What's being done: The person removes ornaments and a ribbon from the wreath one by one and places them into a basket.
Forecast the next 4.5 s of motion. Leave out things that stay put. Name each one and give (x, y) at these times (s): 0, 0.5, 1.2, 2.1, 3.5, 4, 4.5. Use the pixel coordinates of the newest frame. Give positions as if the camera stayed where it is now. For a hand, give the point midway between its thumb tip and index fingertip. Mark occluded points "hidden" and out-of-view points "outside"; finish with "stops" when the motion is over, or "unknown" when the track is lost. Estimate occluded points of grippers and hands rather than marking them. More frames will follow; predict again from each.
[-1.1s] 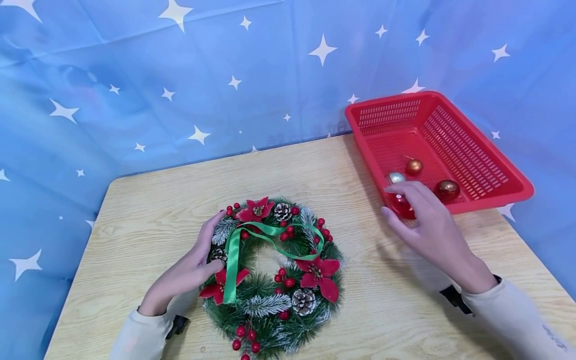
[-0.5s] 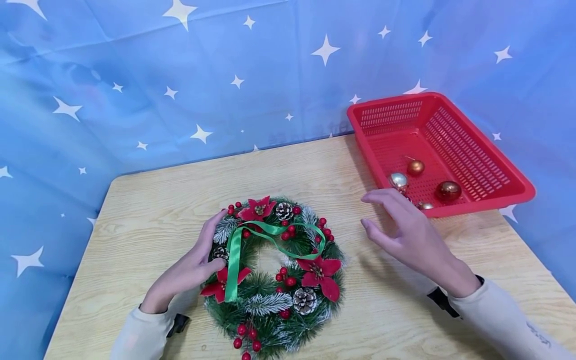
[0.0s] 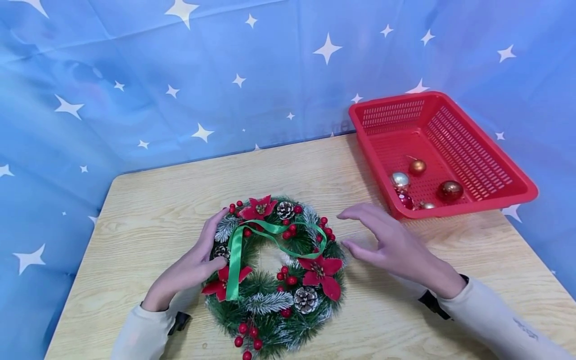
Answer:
green satin ribbon: (270, 233) (270, 233) (270, 233) (275, 235) (298, 224) (317, 233) (337, 230)
right hand: (349, 231) (337, 237) (328, 240) (331, 241) (372, 213) (395, 202) (417, 190)

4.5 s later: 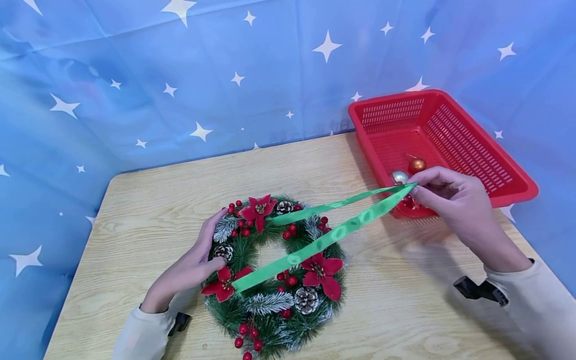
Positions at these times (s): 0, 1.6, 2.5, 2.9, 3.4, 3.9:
green satin ribbon: (337, 230) hidden hidden (457, 177) (434, 187) (427, 191)
Christmas wreath with red poinsettias: (274, 272) (274, 272) (274, 272) (274, 272) (282, 271) (294, 273)
left hand: (232, 234) (233, 233) (232, 234) (236, 233) (239, 234) (249, 236)

